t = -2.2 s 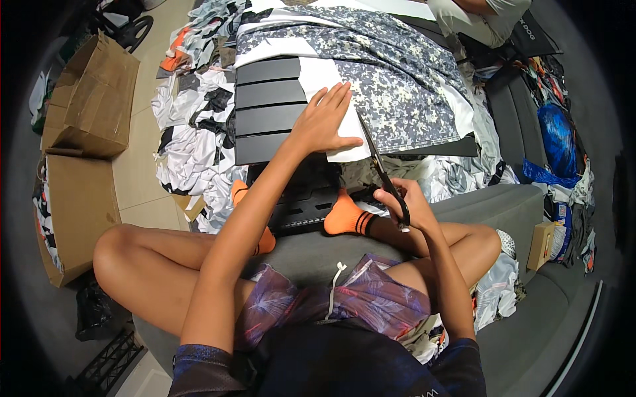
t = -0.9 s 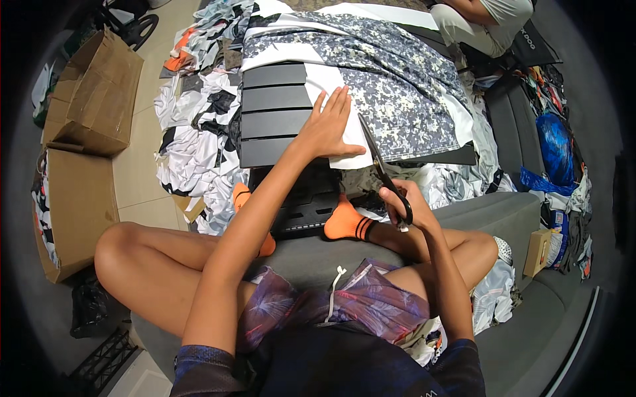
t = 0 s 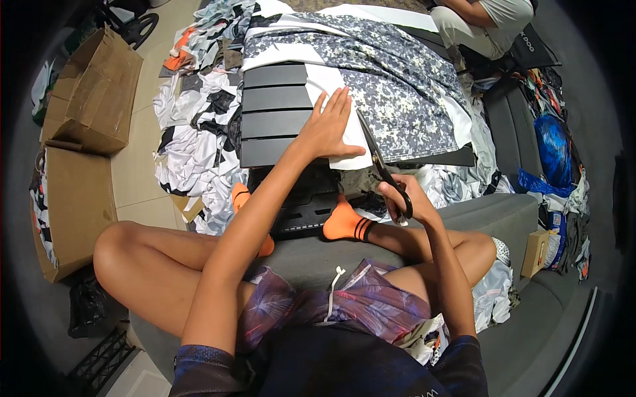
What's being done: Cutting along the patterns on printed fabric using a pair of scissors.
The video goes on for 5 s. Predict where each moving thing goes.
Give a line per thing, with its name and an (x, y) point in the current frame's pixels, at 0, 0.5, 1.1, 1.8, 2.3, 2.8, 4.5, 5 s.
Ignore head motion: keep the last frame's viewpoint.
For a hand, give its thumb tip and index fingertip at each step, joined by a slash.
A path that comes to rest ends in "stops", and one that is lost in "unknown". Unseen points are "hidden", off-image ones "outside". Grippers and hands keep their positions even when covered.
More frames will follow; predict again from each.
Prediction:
large black tailor scissors: (382, 169) (380, 163) (379, 161) (380, 159) (378, 157) (383, 162) (376, 154) (377, 155)
right hand: (378, 184)/(386, 195) (376, 176)/(386, 190) (373, 176)/(387, 190) (377, 174)/(390, 190) (377, 170)/(389, 187) (385, 170)/(386, 187) (370, 168)/(384, 182) (372, 168)/(384, 182)

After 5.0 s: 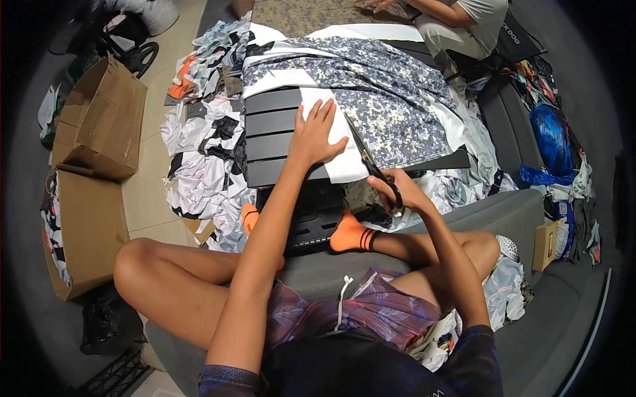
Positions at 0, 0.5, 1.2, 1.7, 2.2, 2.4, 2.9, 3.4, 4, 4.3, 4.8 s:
large black tailor scissors: (372, 167) (371, 166) (370, 161) (371, 163) (368, 156) (367, 156) (367, 154) (365, 152) (398, 174) (389, 168) (404, 161)
right hand: (368, 180)/(381, 192) (365, 177)/(378, 190) (366, 172)/(380, 187) (367, 173)/(380, 187) (365, 165)/(374, 182) (364, 162)/(372, 178) (363, 162)/(372, 178) (363, 166)/(375, 180) (396, 193)/(410, 203) (389, 190)/(401, 201) (395, 174)/(398, 185)

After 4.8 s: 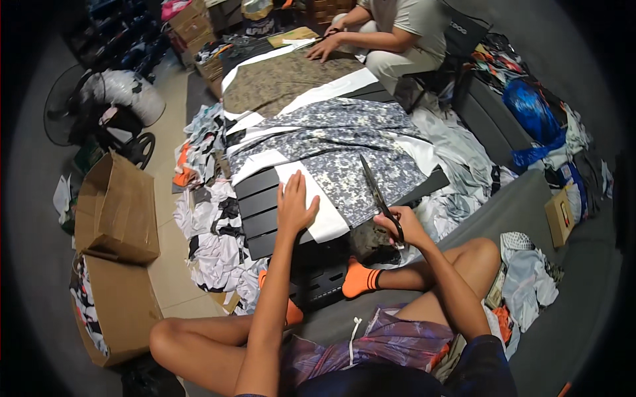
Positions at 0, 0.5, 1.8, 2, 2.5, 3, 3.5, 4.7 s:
large black tailor scissors: (382, 203) (397, 195) (348, 239) (350, 236) (351, 275) stops
left hand: (318, 198)/(302, 175) (316, 197)/(304, 176) (311, 195)/(303, 175) (310, 194)/(304, 175) (337, 223)/(345, 225) (400, 271)/(391, 267) (293, 286)/(288, 293) (272, 300)/(266, 303)
right hand: (375, 218)/(383, 226) (386, 211)/(389, 214) (351, 261)/(353, 255) (352, 259)/(354, 255) (348, 251)/(354, 246) (368, 312)/(367, 301) (367, 288)/(368, 277) (362, 286)/(376, 271)

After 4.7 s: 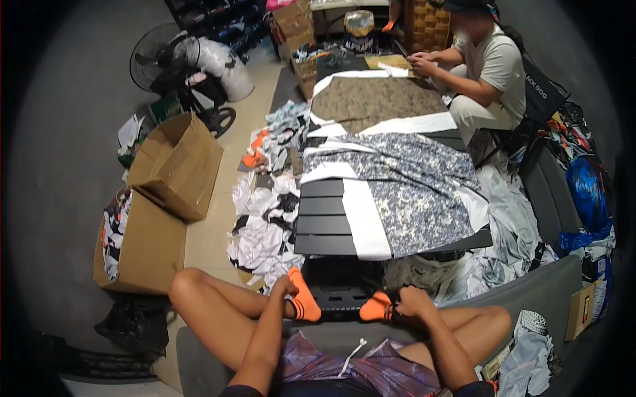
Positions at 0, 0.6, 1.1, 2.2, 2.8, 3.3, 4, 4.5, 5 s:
large black tailor scissors: (385, 300) (388, 299) (381, 302) (385, 298) (398, 293) (394, 304) (379, 305) (375, 306) (385, 307)
left hand: (299, 294)/(293, 296) (305, 295)/(302, 297) (306, 293)/(301, 293) (316, 287)/(305, 293) (317, 287)/(305, 291) (316, 286)/(304, 287) (318, 286)/(305, 286) (362, 295)/(364, 283) (382, 314)/(389, 298)
right hand: (384, 313)/(403, 306) (387, 315)/(401, 307) (383, 320)/(393, 310) (397, 310)/(401, 302) (409, 310)/(414, 296) (401, 321)/(413, 308) (387, 320)/(395, 307) (387, 317)/(393, 307) (389, 313)/(392, 304)

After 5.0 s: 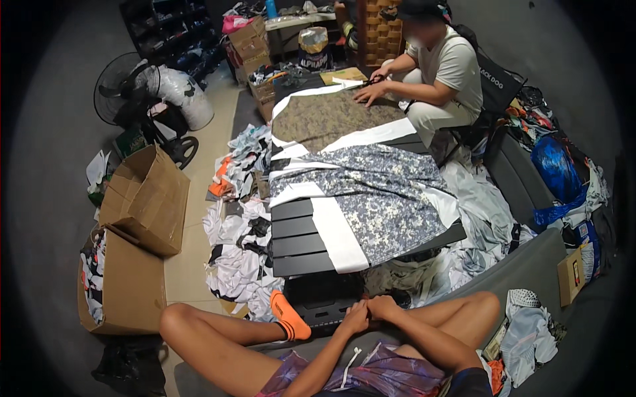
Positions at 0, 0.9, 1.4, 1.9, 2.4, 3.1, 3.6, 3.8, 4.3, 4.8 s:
large black tailor scissors: (367, 313) (382, 311) (379, 307) (372, 313) (371, 302) (366, 300) (367, 297) (367, 297) (362, 292) (357, 298)
left hand: (365, 319)/(368, 303) (373, 313)/(379, 307) (370, 311)/(375, 303) (369, 315)/(373, 309) (364, 310)/(371, 301) (365, 307)/(368, 295) (367, 303)/(367, 294) (367, 303)/(368, 295) (361, 296)/(358, 293) (359, 302)/(352, 304)
right hand: (371, 318)/(372, 309) (375, 319)/(387, 314) (373, 314)/(377, 306) (375, 313)/(374, 307) (373, 300)/(379, 294) (370, 304)/(381, 302) (371, 301)/(380, 301) stops

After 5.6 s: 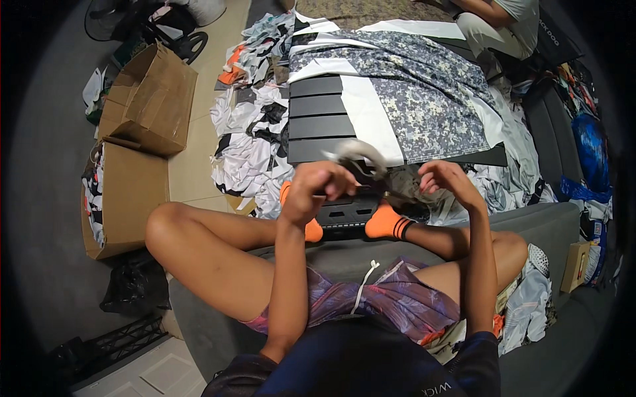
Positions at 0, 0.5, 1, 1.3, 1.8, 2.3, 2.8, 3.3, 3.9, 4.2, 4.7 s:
large black tailor scissors: (358, 167) (361, 128) (442, 185) (460, 182) (454, 181) (423, 138) (453, 148) (423, 156) (412, 156) stops
left hand: (329, 172)/(328, 194) (304, 158)/(313, 175) (415, 213)/(431, 207) (416, 215)/(430, 194) (416, 209)/(425, 192) (394, 190)/(416, 178) (404, 187)/(416, 179) (374, 121)/(360, 94) (382, 147)/(357, 115) (385, 136)/(358, 105) (373, 124)/(365, 93)
right hand: (435, 164)/(422, 176) (407, 183)/(399, 172) (451, 166)/(429, 175) (450, 166)/(426, 177) (437, 186)/(420, 175) (426, 200)/(405, 184) (435, 180)/(427, 177) (415, 188)/(413, 188) (409, 177)/(412, 199) (415, 181)/(418, 204) (422, 193)/(434, 209)

